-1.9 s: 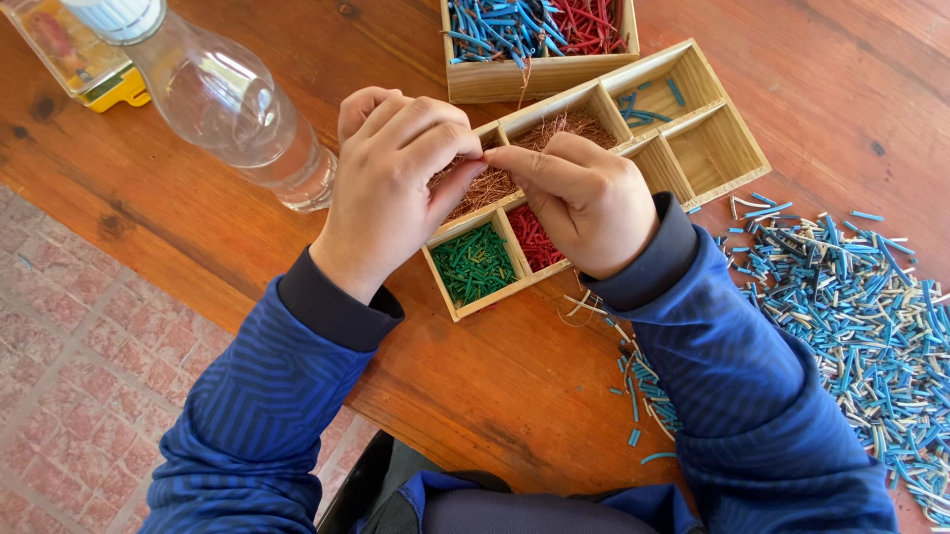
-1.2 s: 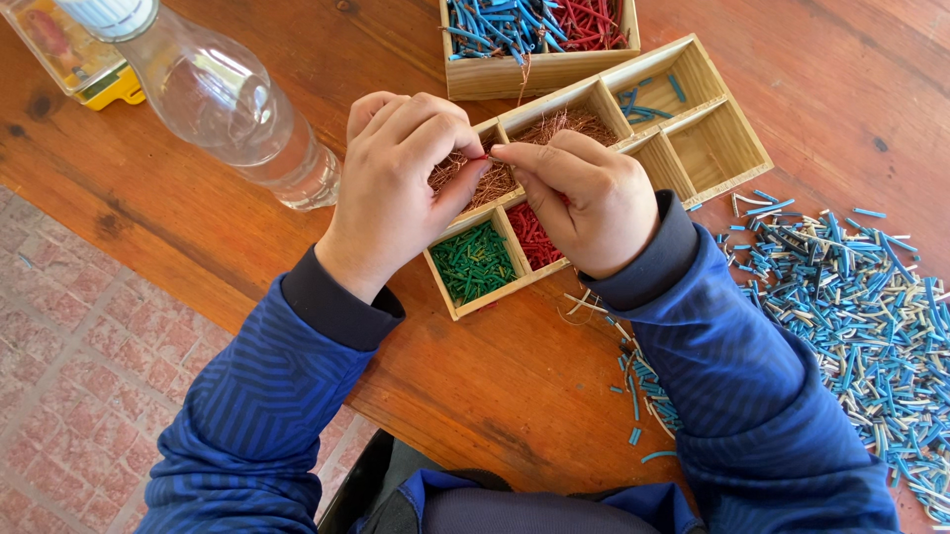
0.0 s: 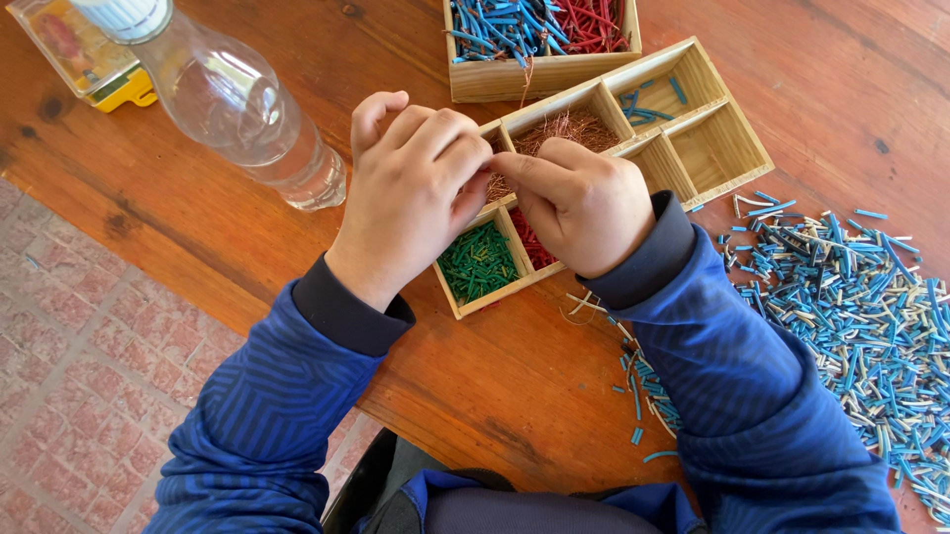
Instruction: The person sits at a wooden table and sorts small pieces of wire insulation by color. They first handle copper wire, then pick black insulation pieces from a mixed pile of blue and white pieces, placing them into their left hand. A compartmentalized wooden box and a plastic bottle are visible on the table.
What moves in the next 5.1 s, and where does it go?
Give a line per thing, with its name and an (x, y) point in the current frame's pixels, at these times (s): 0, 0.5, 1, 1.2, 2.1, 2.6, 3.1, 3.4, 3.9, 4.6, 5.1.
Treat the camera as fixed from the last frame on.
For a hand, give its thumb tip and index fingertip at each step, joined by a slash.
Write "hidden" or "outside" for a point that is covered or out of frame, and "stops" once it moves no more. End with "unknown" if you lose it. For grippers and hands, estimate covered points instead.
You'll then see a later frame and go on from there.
short red insulated wire piece: hidden hidden hidden hidden (489, 154) (487, 156) (463, 146) (449, 140) (471, 164) hidden hidden
left hand: (476, 156)/(479, 159) (469, 149)/(472, 169) (482, 153)/(473, 162) (475, 145)/(479, 147) (482, 144)/(491, 146) (490, 154)/(487, 147) (455, 123)/(458, 129) (443, 126)/(449, 146) (468, 157)/(462, 173) (466, 127)/(474, 141) (439, 108)/(451, 130)
right hand: (519, 178)/(488, 160) (521, 174)/(495, 160) (503, 180)/(491, 159) (502, 175)/(492, 158) (505, 172)/(502, 168) (508, 169)/(498, 165) (507, 177)/(493, 165) (501, 174)/(489, 158) (505, 176)/(487, 162) (563, 211)/(540, 192) (547, 301)/(573, 301)

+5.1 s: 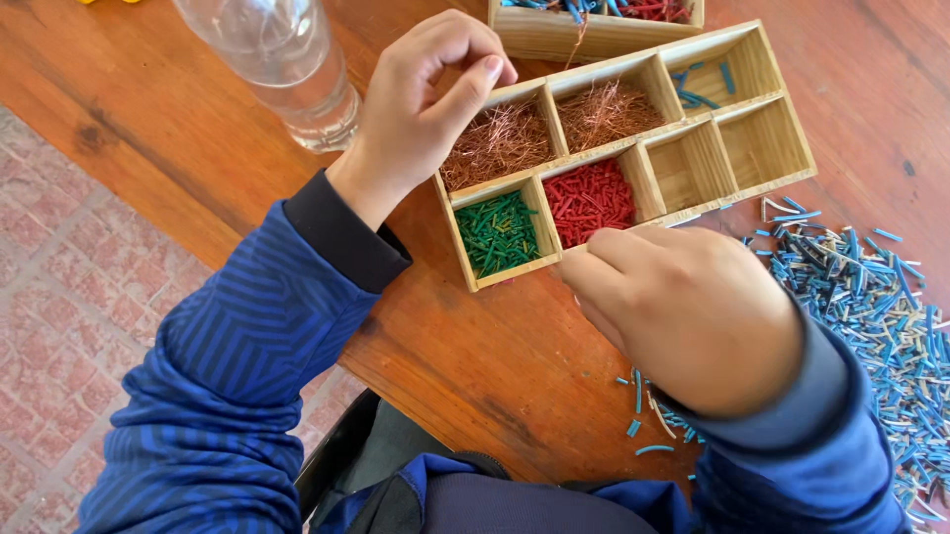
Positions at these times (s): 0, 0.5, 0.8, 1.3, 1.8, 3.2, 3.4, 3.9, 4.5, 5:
small thin metal blade tool: hidden (513, 305) (524, 291) (551, 323) (553, 86) (532, 112) (535, 112) (536, 125) stops
left hand: (495, 57)/(502, 85) (500, 62)/(503, 90) (490, 55)/(498, 83) (491, 58)/(499, 87) (494, 112)/(527, 66) (511, 96)/(513, 89) (524, 107)/(522, 97) (528, 102)/(520, 104) stops
right hand: (576, 290)/(604, 294) (547, 309)/(559, 319) (545, 311)/(557, 312) (579, 323)/(567, 306) (572, 86)/(567, 73) (583, 136)/(543, 107) (582, 138)/(543, 106) (568, 150)/(558, 116) stops

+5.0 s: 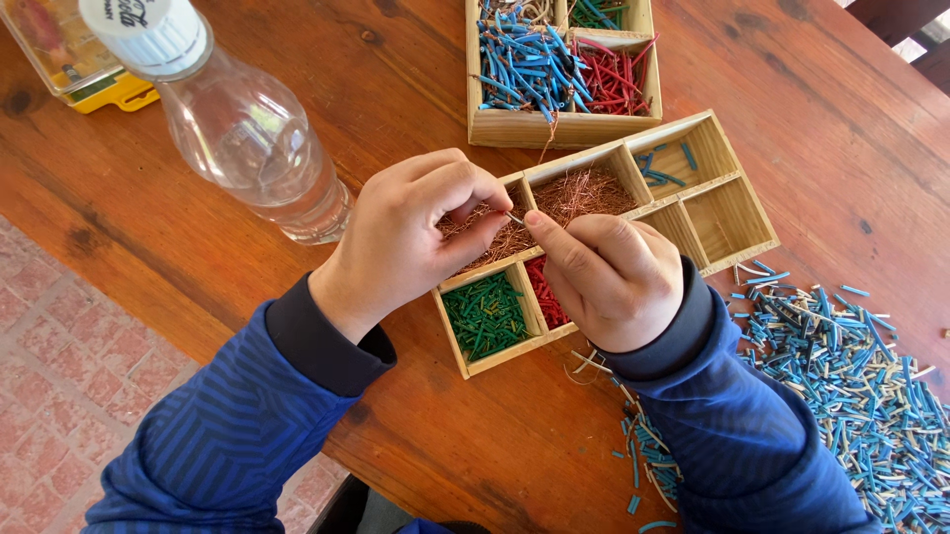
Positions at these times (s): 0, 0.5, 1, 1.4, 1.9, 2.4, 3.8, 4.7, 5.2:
small thin metal blade tool: (517, 220) (515, 215) (511, 212) (512, 214) (528, 215) (545, 216) (518, 213) (600, 184) (567, 264)
left hand: (505, 209)/(499, 211) (502, 203)/(499, 207) (499, 201)/(495, 205) (501, 198)/(498, 207) (509, 216)/(500, 216) (505, 215)/(495, 216) (474, 189)/(470, 212) (547, 269)/(548, 271) (497, 199)/(518, 206)
right hand: (552, 240)/(534, 218) (558, 238)/(527, 210) (552, 239)/(520, 212) (550, 239)/(522, 218) (562, 239)/(530, 221) (589, 242)/(543, 212) (532, 223)/(511, 204) (625, 202)/(601, 178) (641, 289)/(647, 264)

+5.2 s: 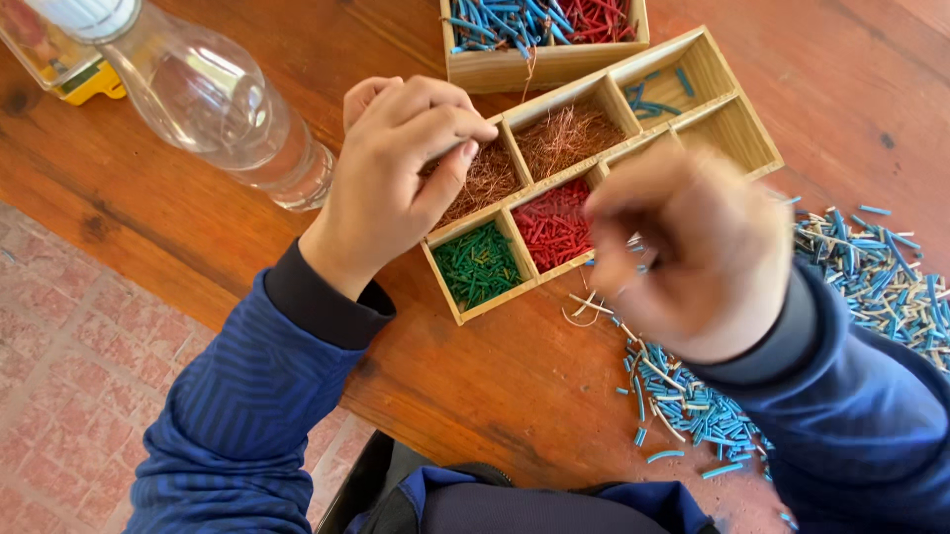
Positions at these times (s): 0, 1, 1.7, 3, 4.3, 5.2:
small thin metal blade tool: (545, 200) (508, 331) (528, 161) (485, 164) hidden (489, 161)
left hand: (469, 140)/(491, 146) (473, 143)/(492, 148) (481, 170)/(487, 164) (464, 128)/(455, 147) (459, 135)/(458, 156) (471, 126)/(496, 104)
right hand: (609, 212)/(618, 187) (558, 332)/(532, 323) (553, 164)/(546, 157) (529, 179)/(493, 163) (519, 193)/(486, 171) (523, 184)/(503, 163)

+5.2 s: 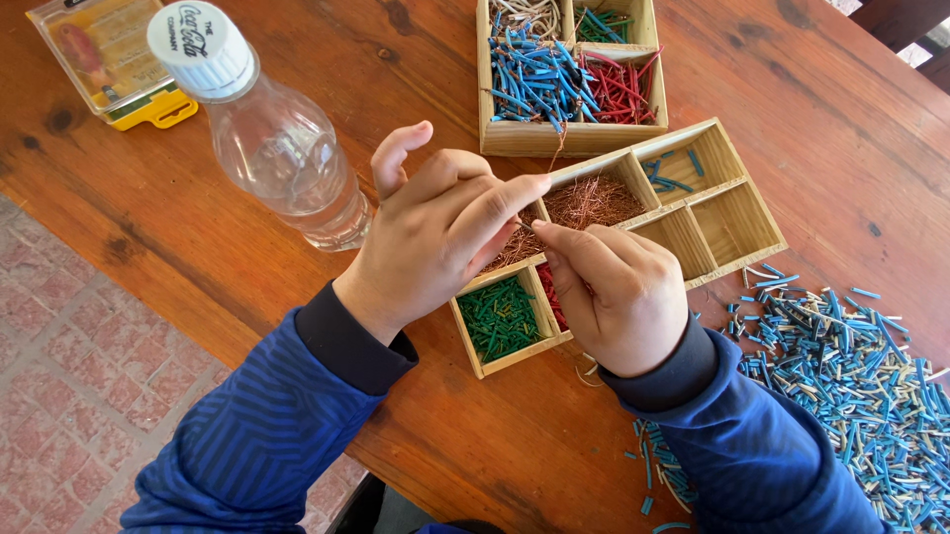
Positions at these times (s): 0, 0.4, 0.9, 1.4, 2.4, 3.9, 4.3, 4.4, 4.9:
small thin metal blade tool: (525, 225) (532, 222) (539, 210) (524, 220) (523, 234) (507, 221) (517, 228) (521, 228) (539, 248)
left hand: (516, 195)/(544, 180) (527, 199)/(547, 182) (525, 204)/(524, 198) (518, 196)/(506, 217) (501, 201)/(481, 211) (504, 198)/(488, 204) (500, 198)/(488, 205) (500, 194)/(491, 202) (528, 235)/(502, 230)
right hand: (556, 250)/(538, 229) (559, 246)/(542, 224) (572, 231)/(549, 210) (567, 237)/(530, 218) (534, 253)/(516, 225) (533, 242)/(513, 211) (533, 248)/(513, 216) (538, 249)/(517, 216) (592, 257)/(558, 239)

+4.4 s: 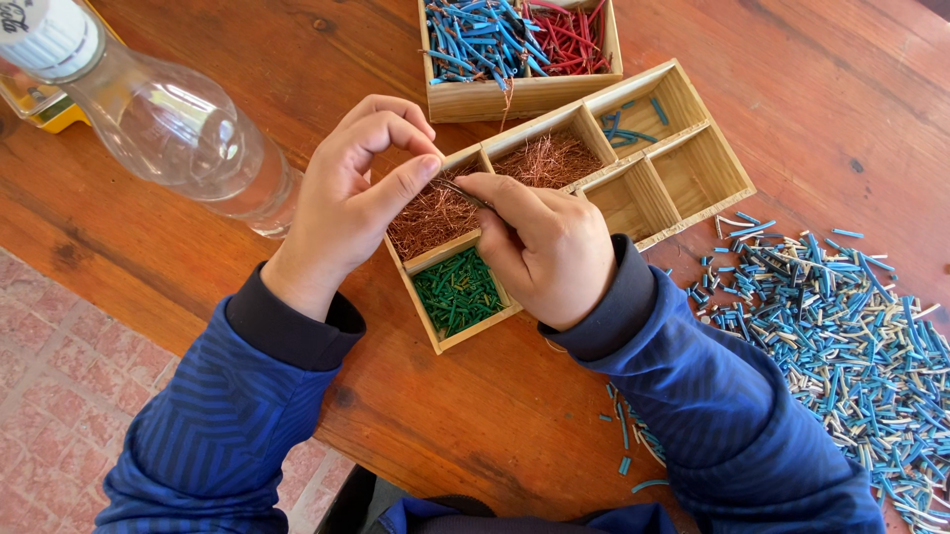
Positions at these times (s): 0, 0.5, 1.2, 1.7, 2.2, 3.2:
small thin metal blade tool: (466, 194) (477, 212) (466, 213) (472, 216) (492, 166) (454, 196)
left hand: (437, 160)/(430, 168) (459, 198)/(434, 196) (461, 203)/(442, 202) (477, 211)/(457, 208) (446, 165)/(432, 181) (427, 159)/(418, 189)
right hand: (486, 214)/(461, 181) (535, 216)/(494, 201) (526, 219)/(477, 200) (525, 222)/(484, 213) (525, 197)/(501, 165) (487, 222)/(466, 197)

